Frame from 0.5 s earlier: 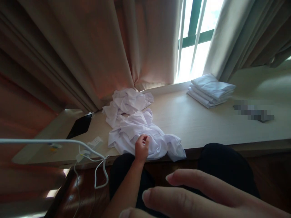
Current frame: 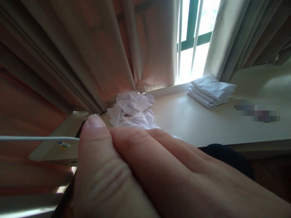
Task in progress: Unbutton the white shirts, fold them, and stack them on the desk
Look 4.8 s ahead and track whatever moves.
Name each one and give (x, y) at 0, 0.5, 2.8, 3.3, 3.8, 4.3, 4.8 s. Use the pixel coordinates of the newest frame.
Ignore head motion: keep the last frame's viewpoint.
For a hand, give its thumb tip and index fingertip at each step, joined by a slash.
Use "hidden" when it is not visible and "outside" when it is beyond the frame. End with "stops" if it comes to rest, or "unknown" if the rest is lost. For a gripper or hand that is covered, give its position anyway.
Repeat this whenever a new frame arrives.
white long-sleeved shirt: (141, 137) (141, 138) (175, 200) (180, 182) (188, 156) (174, 150) (159, 124)

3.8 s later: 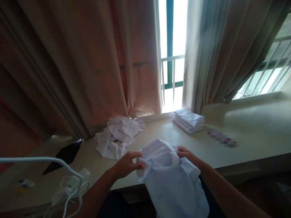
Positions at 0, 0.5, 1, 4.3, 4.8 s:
white long-sleeved shirt: (172, 182) (160, 175) (150, 156) (139, 124) (146, 125)
left hand: (147, 167)/(141, 166) (144, 147)/(133, 145) (119, 131)/(122, 128) (66, 77)/(63, 93) unknown
right hand: (173, 155)/(171, 157) (157, 157)/(150, 140) (155, 121)/(155, 119) (204, 67)/(207, 70) (259, 35)/(261, 39)

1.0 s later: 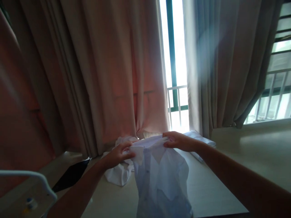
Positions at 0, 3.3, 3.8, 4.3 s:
white long-sleeved shirt: (161, 179) (152, 148) (157, 148) (165, 174)
left hand: (136, 154)/(137, 150) (109, 114)/(103, 122) unknown
right hand: (165, 147)/(165, 144) (201, 106)/(204, 106) (229, 96)/(235, 93) (189, 131)/(194, 133)

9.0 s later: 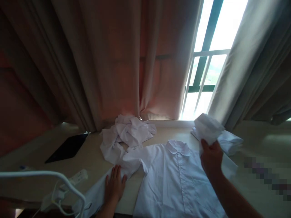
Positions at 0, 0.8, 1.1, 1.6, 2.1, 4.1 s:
white long-sleeved shirt: (175, 182) (169, 180) (170, 179) (171, 181) (176, 188) (183, 190)
left hand: (124, 176)/(120, 167) (120, 177)/(117, 167) (119, 177)/(117, 168) (121, 176)/(118, 167) (122, 176)/(119, 166) (156, 173)/(156, 163)
right hand: (195, 143)/(195, 139) (157, 177)/(156, 173) (157, 164)/(155, 159) (155, 156)/(158, 148) (211, 183)/(218, 175) (225, 161)/(222, 155)

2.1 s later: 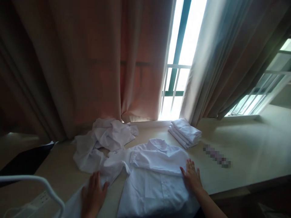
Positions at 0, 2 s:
left hand: (104, 181)/(100, 172) (139, 171)/(139, 161)
right hand: (182, 169)/(187, 161) (191, 149)/(189, 145)

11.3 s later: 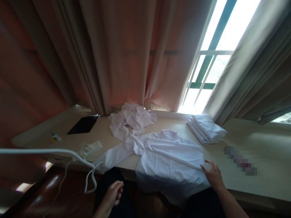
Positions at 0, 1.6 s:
left hand: (125, 181)/(122, 185) (143, 125)/(142, 127)
right hand: (206, 164)/(207, 163) (200, 168)/(207, 165)

